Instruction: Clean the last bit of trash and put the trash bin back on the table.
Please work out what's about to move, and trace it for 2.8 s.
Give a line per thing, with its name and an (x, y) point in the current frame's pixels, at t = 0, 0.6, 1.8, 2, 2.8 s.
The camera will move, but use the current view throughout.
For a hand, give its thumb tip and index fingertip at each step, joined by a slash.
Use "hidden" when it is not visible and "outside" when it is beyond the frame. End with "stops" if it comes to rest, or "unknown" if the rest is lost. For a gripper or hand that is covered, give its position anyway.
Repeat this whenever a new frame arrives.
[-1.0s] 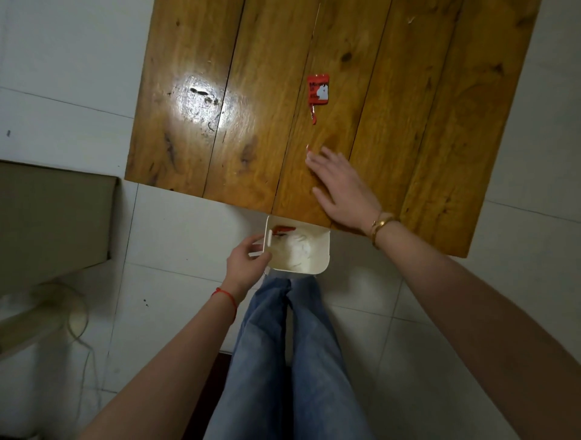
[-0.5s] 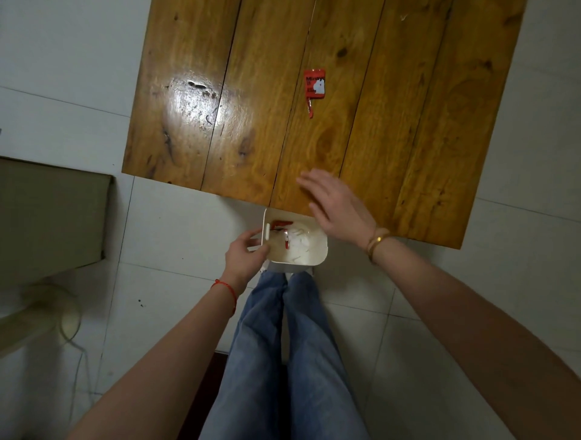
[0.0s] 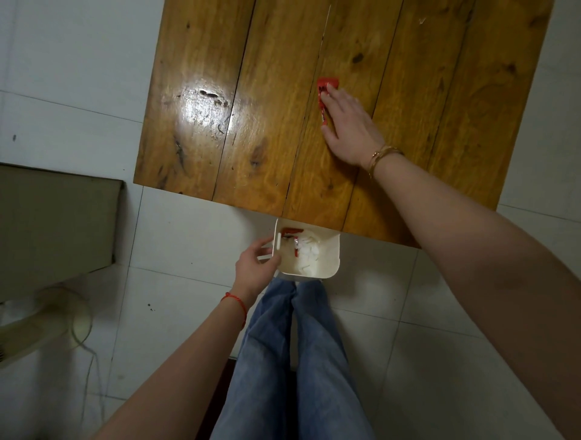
small white plastic trash bin: (308, 250) (302, 257) (358, 229) (354, 165) (279, 4)
red and white snack wrapper: (328, 90) (300, 245) (363, 238) (360, 168) outside
small red wrapper scrap: (296, 249) (293, 266) hidden hidden hidden
left hand: (280, 253)/(275, 237) (279, 267)/(274, 249) (312, 258)/(295, 219) (301, 189)/(286, 146) (230, 21)/outside
right hand: (325, 124)/(327, 90) (308, 269)/(299, 245) (405, 249)/(408, 211) (400, 196)/(412, 152) (315, 50)/(335, 12)

